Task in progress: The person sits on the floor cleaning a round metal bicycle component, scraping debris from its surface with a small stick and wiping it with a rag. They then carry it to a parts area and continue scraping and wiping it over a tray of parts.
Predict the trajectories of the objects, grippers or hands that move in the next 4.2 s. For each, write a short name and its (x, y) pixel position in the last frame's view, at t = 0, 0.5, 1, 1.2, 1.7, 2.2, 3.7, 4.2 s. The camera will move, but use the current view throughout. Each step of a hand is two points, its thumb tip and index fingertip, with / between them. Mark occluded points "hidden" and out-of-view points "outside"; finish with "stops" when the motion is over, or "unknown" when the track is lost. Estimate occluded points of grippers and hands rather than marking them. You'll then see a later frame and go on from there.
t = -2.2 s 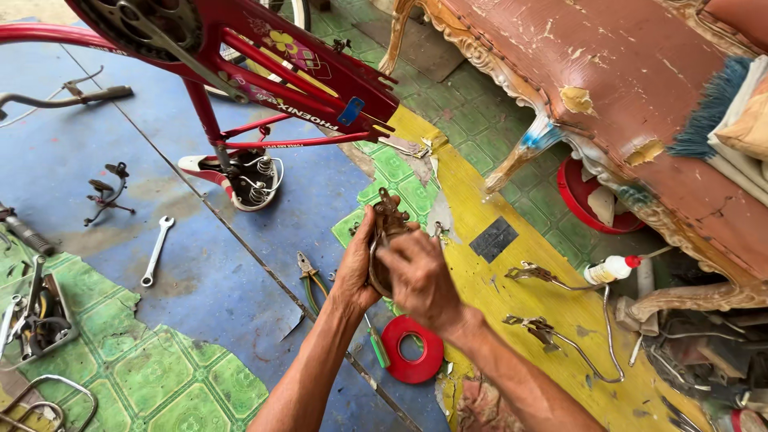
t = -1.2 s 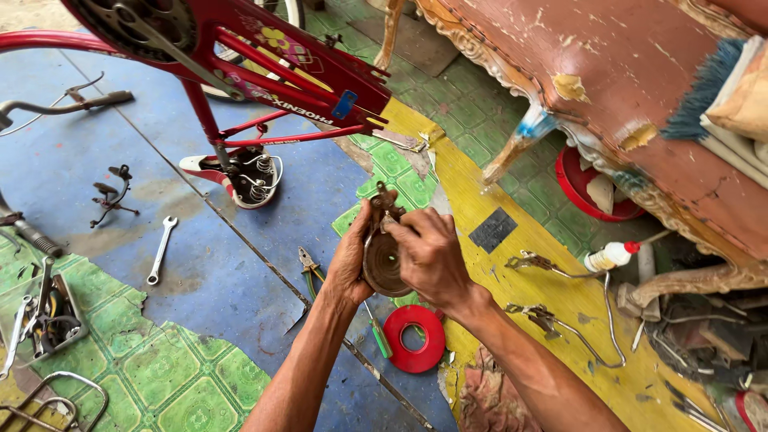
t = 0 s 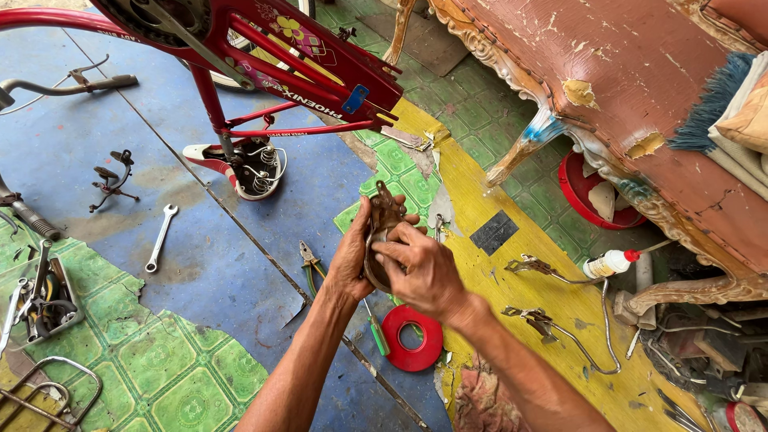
round metal bicycle brake cover: (382, 246) (382, 240) (387, 242) (385, 233) (381, 233) (384, 237) (420, 369) (419, 368)
dirty pinkish-brown rag: (486, 397) (486, 397) (486, 397) (486, 397) (486, 397) (486, 397) (466, 330) (457, 327)
left hand: (362, 198)/(402, 199) (352, 189)/(391, 190) (364, 184)/(396, 183) (363, 185)/(388, 180) (349, 182)/(384, 179) (353, 183)/(390, 181) (414, 320)/(439, 327) (417, 315)/(443, 320)
right hand: (381, 255)/(375, 244) (396, 275)/(386, 271) (412, 244)/(403, 222) (405, 263)/(398, 257) (390, 263)/(381, 255) (409, 238)/(396, 225) (435, 362)/(426, 339) (436, 352)/(425, 329)

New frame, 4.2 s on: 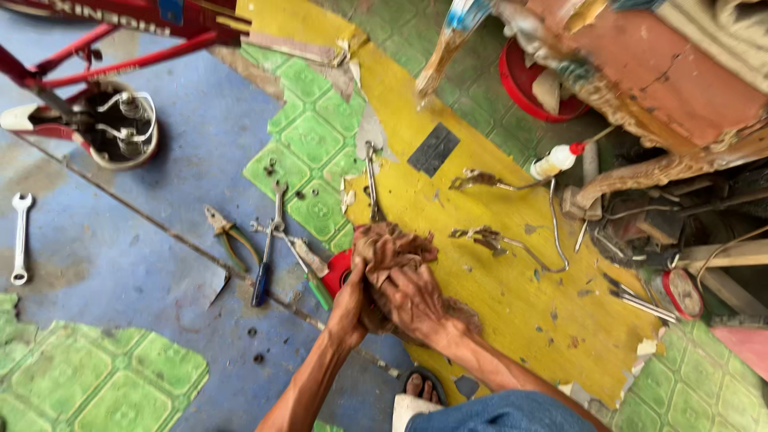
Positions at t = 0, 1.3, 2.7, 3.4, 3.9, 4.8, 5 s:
round metal bicycle brake cover: (373, 312) (395, 310) hidden (375, 278) (367, 262) (389, 292) (372, 265)
dirty pinkish-brown rag: (404, 264) (414, 324) (398, 300) (406, 326) (423, 303) (419, 323) (415, 306)
left hand: (362, 260)/(391, 258) (382, 272)/(376, 277) (363, 265)/(401, 270) (355, 264)/(383, 262) (331, 247)/(342, 245) (357, 257)/(372, 259) (330, 248)/(346, 245)
right hand: (388, 292)/(372, 273) (401, 275)/(396, 255) (383, 282)/(385, 243) (385, 280)/(381, 250) (459, 259)/(441, 273) (426, 254)/(410, 257) (443, 244)/(434, 231)

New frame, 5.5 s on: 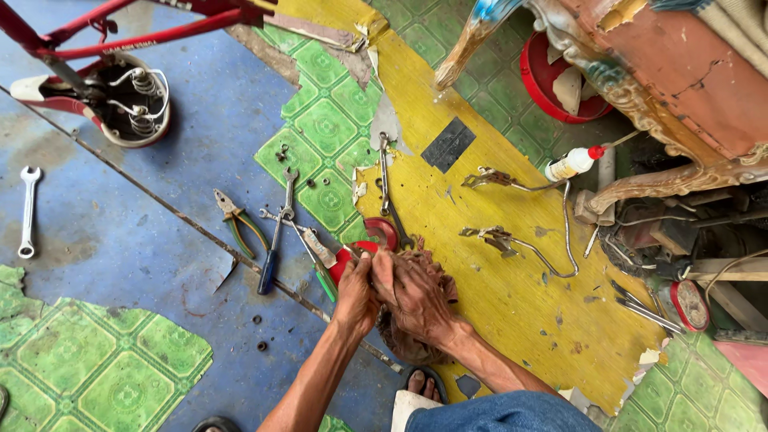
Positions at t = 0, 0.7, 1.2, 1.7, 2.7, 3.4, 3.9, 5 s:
round metal bicycle brake cover: (389, 260) (402, 260) (371, 294) (372, 287) (378, 297) stops
dirty pinkish-brown rag: (422, 306) (419, 323) (420, 283) (409, 323) (414, 315) (418, 306) (415, 327) (417, 326)
left hand: (361, 254)/(370, 250) (360, 240)/(375, 233) (345, 244)/(374, 248) (359, 250)/(385, 254) (367, 258)/(397, 257) (374, 262)/(402, 264) (376, 268)/(400, 265) (374, 259)/(402, 258)
right hand: (388, 289)/(375, 265) (440, 248)/(416, 242) (373, 321)/(368, 300) (395, 293)/(381, 271) (398, 288)/(383, 272) (393, 291)/(382, 282) (404, 271)/(394, 254) (396, 289)/(381, 271)

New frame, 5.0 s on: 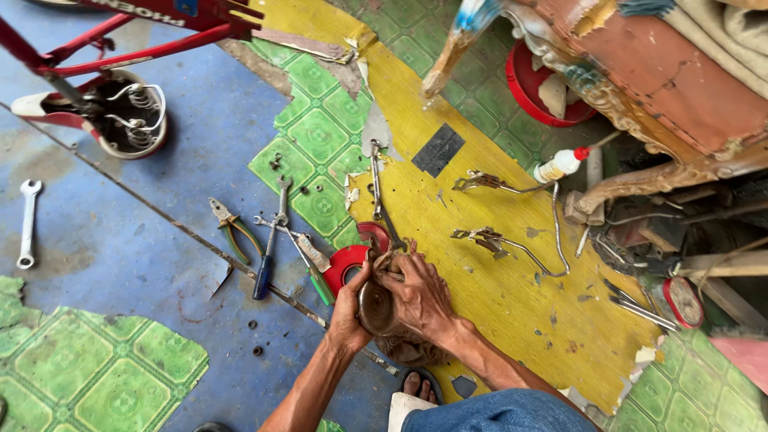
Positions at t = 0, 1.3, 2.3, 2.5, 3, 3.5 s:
round metal bicycle brake cover: (374, 304) (364, 291) (365, 288) (370, 293) (388, 293) (332, 253)
dirty pinkish-brown rag: (410, 326) (405, 323) (413, 316) (410, 325) (420, 324) (432, 316)
left hand: (368, 262)/(395, 260) (357, 256)/(385, 255) (343, 255)/(376, 249) (358, 252)/(388, 251) (368, 259)/(378, 263) (309, 226)/(321, 233)
right hand: (389, 290)/(374, 273) (377, 300)/(368, 295) (395, 306)/(372, 306) (399, 292)/(379, 282) (417, 277)/(405, 266) (476, 325)/(467, 306)

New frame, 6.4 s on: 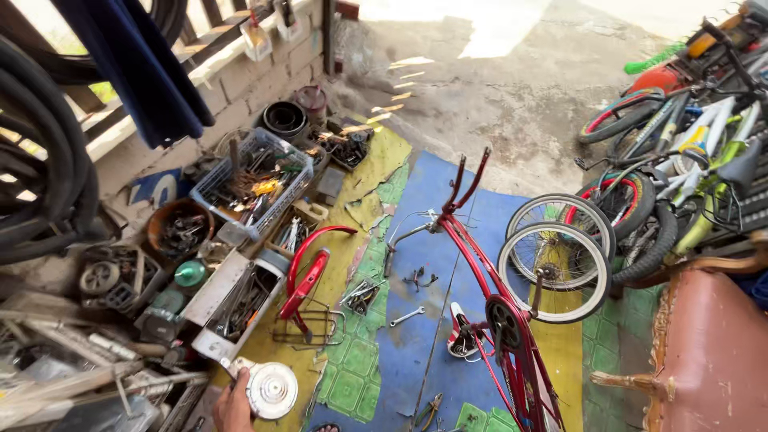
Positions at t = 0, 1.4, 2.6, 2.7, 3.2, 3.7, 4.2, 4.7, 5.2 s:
round metal bicycle brake cover: (269, 388) (288, 275) (310, 48) (314, 41) (338, 67) (351, 118) (350, 160) (329, 175) (336, 171)
left hand: (244, 364)/(248, 366) (259, 262)/(259, 262) (287, 40)/(288, 44) (289, 33)/(289, 38) (322, 74)/(314, 80) (344, 134)/(332, 131) (344, 180)/(336, 170) (328, 197)/(319, 182) (333, 194)/(324, 180)
right hand: (457, 421)/(456, 412) (495, 289)/(494, 281) (455, 84)/(451, 85) (435, 58)/(431, 60) (402, 38)/(394, 43) (370, 117)/(365, 120) (332, 149)/(327, 158) (322, 150)/(320, 155) (306, 146)/(302, 148)

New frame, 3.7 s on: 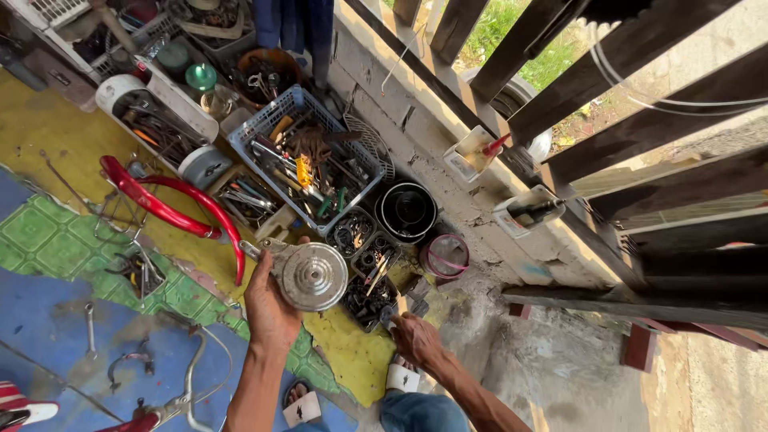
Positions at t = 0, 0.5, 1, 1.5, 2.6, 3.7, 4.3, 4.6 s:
round metal bicycle brake cover: (312, 276) (316, 283) (321, 255) (328, 266) (336, 263) (344, 282) (345, 282) (339, 280)
small brush with red-orange handle: hidden hidden hidden (391, 235) (389, 252) (371, 280) (371, 270) (371, 270)
left hand: (264, 251)/(290, 238) (277, 265)/(301, 257) (280, 244)/(309, 237) (283, 252)/(313, 246) (297, 248)/(325, 236) (305, 250)/(347, 248) (318, 250)/(349, 251) (312, 250)/(341, 250)
right hand: (395, 333)/(393, 325) (390, 276)/(380, 266) (385, 260)/(379, 255) (390, 237)/(392, 234) (388, 250)/(384, 247) (358, 278)/(353, 279) (360, 272)/(358, 271) (361, 272)/(358, 271)

